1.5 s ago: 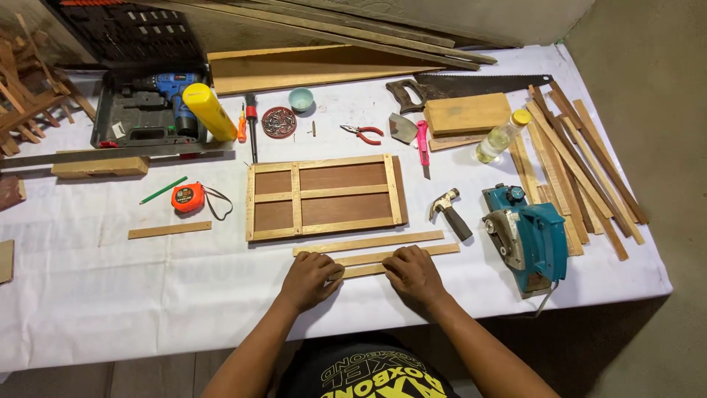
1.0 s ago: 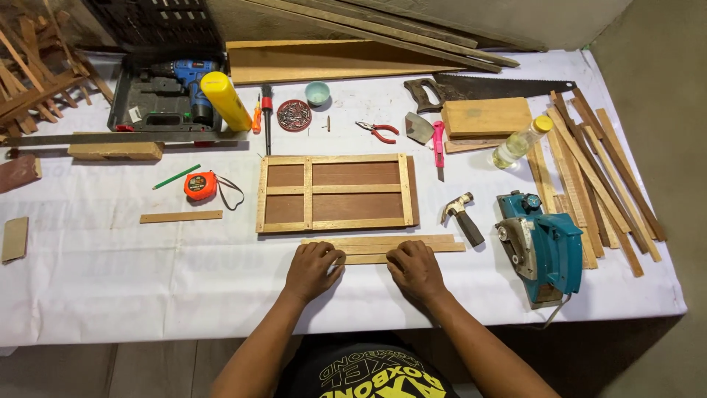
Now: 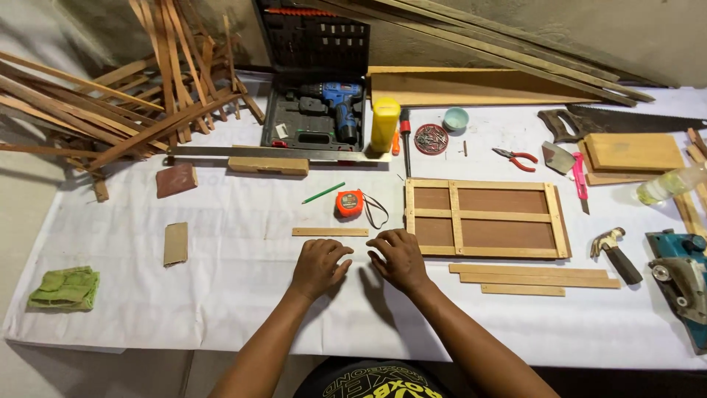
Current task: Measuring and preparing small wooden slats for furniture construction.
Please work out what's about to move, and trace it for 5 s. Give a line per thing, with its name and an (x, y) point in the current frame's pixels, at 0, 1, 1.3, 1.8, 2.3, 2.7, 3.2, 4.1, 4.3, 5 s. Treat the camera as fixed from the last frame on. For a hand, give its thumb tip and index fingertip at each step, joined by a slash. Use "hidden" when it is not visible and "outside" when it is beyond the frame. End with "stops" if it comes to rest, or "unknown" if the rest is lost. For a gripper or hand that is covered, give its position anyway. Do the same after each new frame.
short wooden slat: (330, 232) (281, 231) (250, 227) (245, 218) (239, 218) (235, 223) (239, 224) (227, 221) (223, 220) (220, 219)
folded tan-brown sandpaper: (176, 243) (176, 243) (176, 243) (176, 243) (176, 243) (176, 243) (176, 243) (181, 237) (180, 230) (246, 213)
left hand: (348, 263)/(349, 252) (246, 227)/(248, 222) (218, 225)/(219, 222) (208, 217)/(210, 212) (204, 218)/(207, 208) (205, 227)/(205, 218) (210, 218)/(212, 219) (166, 218)/(167, 208) (173, 234)/(163, 216) (208, 217)/(203, 205)
right hand: (370, 254)/(370, 243) (291, 233)/(291, 229) (259, 227)/(259, 223) (257, 219)/(256, 215) (261, 218)/(255, 214) (252, 229)/(250, 221) (260, 227)/(259, 223) (206, 232)/(209, 224) (166, 243)/(168, 227) (235, 220)/(239, 208)

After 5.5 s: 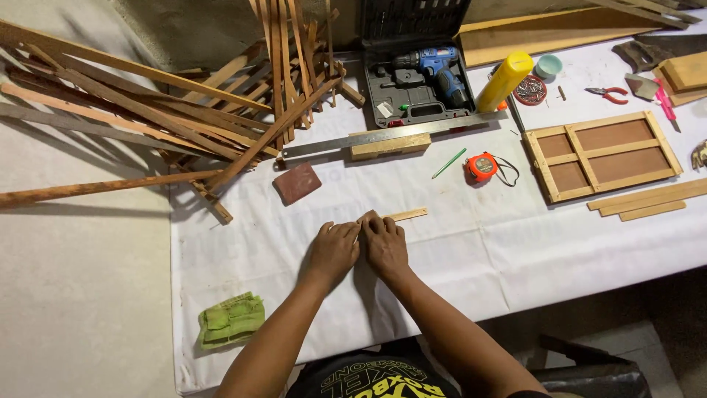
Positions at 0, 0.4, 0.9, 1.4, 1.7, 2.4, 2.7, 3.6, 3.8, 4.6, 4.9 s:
short wooden slat: (389, 218) (374, 222) (380, 220) (377, 221) (381, 222) (379, 221) (377, 222) (375, 224) (382, 221) (378, 223) (378, 227)
folded tan-brown sandpaper: (368, 219) (390, 213) (368, 221) (376, 218) (410, 213) (408, 212) (397, 215) (404, 216) (365, 224) (379, 221) (350, 229)
left hand: (358, 243)/(357, 226) (343, 247)/(344, 227) (346, 245)/(345, 226) (339, 252)/(342, 226) (341, 252)/(345, 228) (338, 247)/(344, 226) (336, 251)/(343, 228) (333, 255)/(341, 228) (339, 252)/(348, 227) (339, 257)/(346, 229) (336, 255)/(336, 223)
right hand: (367, 240)/(366, 218) (396, 233)/(390, 209) (369, 242)/(366, 217) (380, 237)/(374, 215) (411, 231)/(405, 208) (410, 230)/(400, 208) (399, 232)/(391, 212) (406, 231)/(400, 210) (366, 243)/(360, 225) (380, 237)/(376, 219) (353, 251)/(347, 229)

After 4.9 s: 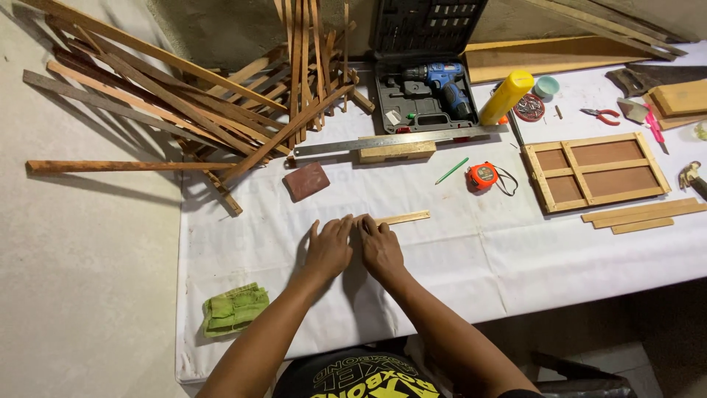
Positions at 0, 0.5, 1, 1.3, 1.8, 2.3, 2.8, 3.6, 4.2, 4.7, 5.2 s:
short wooden slat: (390, 220) (385, 223) (393, 227) (410, 223) (493, 236) (561, 249) stops
folded tan-brown sandpaper: (362, 222) (358, 257) (320, 249) stops
small metal nail punch: (558, 112) (558, 112) (558, 112) (558, 112) (558, 112) (558, 112) (558, 112) (558, 112) (558, 112) (552, 111) (587, 127)
left hand: (347, 245)/(349, 216) (370, 231)/(369, 216) (392, 228)/(396, 222) (420, 227)/(421, 216) (513, 243)/(515, 234) (594, 256)/(595, 248) (608, 262)/(606, 256) (636, 195)/(633, 188) (574, 116)/(573, 110) (546, 118)/(543, 120) (575, 135)/(576, 128)
right hand: (364, 242)/(359, 221) (389, 235)/(385, 216) (433, 228)/(430, 225) (451, 221)/(447, 212) (547, 237)/(546, 229) (626, 252)/(622, 243) (636, 257)/(632, 248) (639, 193)/(640, 184) (581, 120)/(580, 113) (551, 120)/(554, 119) (585, 132)/(585, 131)

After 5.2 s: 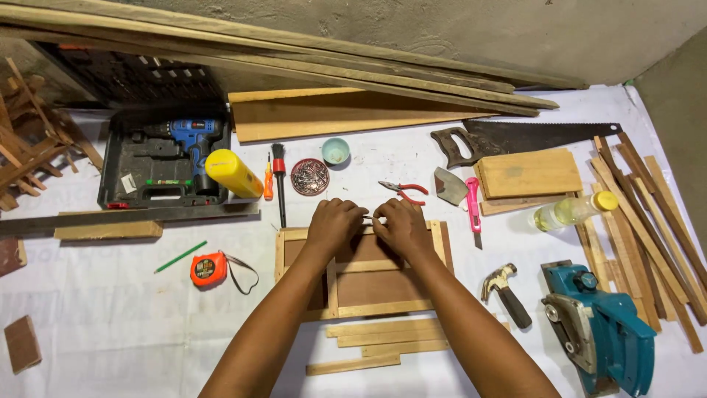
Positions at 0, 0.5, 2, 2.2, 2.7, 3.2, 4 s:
small metal nail punch: (368, 217) (381, 259) (406, 285) (397, 277) (376, 261) (382, 225) (390, 226)
claw hammer: (506, 295) (506, 295) (487, 274) (439, 273) (404, 265) (407, 257) (414, 239)
left hand: (360, 223)/(365, 213) (372, 259)/(371, 254) (505, 282)/(504, 267) (434, 268)/(438, 257) (362, 265)/(367, 256) (381, 229)/(382, 217) (377, 234)/(382, 222)
right hand: (373, 220)/(378, 216) (385, 261)/(388, 255) (492, 292)/(508, 265) (444, 291)/(450, 264) (398, 273)/(398, 271) (404, 261)/(397, 264) (413, 237)/(405, 237)

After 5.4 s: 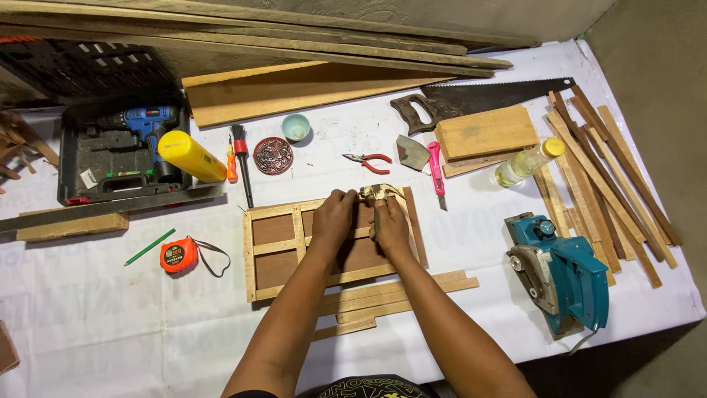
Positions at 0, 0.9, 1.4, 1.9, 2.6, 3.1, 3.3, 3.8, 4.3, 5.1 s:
small metal nail punch: (360, 196) (371, 243) (361, 240) (371, 243) (377, 237) (375, 237) (374, 236) (373, 238) (388, 275) (391, 298)
claw hammer: (383, 206) (403, 250) (400, 253) (405, 254) (405, 243) (412, 245) (410, 244) (404, 244) (424, 265) (422, 277)
left hand: (348, 204)/(353, 192) (364, 249)/(364, 237) (355, 244)/(356, 235) (365, 247)/(366, 238) (366, 244)/(370, 231) (366, 242)/(368, 231) (366, 242)/(368, 231) (363, 244)/(367, 233) (384, 278)/(382, 270) (383, 295)/(381, 288)
right hand: (378, 200)/(373, 204) (389, 249)/(392, 249) (387, 254)/(386, 252) (397, 255)/(396, 254) (396, 244)/(396, 247) (402, 243)/(400, 240) (400, 244)/(397, 240) (393, 244)/(391, 244) (415, 267)/(412, 263) (414, 277)/(410, 268)

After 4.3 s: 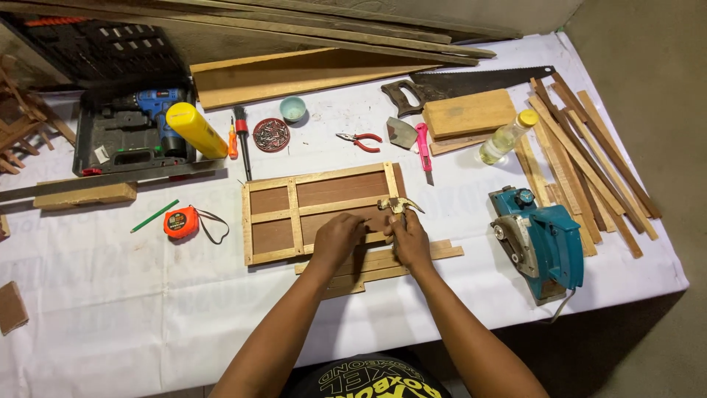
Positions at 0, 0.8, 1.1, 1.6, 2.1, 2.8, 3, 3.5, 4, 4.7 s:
small metal nail punch: (366, 221) (368, 242) (375, 239) (374, 235) (372, 237) (370, 236) (366, 230) (378, 215) (431, 207) hidden
claw hammer: (401, 217) (400, 231) (407, 238) (407, 244) (401, 245) (402, 243) (404, 239) (406, 230) (451, 223) (460, 211)
left hand: (364, 227)/(362, 221) (362, 244)/(361, 237) (370, 242)/(369, 237) (366, 239)/(367, 234) (366, 240)/(367, 234) (363, 239)/(365, 233) (361, 236)/(361, 229) (379, 222)/(380, 212) (429, 215)/(428, 205) (435, 210)/(431, 204)
right hand: (391, 217)/(391, 217) (392, 230)/(390, 224) (398, 238)/(394, 233) (401, 242)/(397, 243) (395, 243)/(390, 242) (395, 240)/(388, 242) (396, 235)/(392, 240) (395, 231)/(406, 219) (444, 225)/(456, 208) (451, 224)/(466, 197)

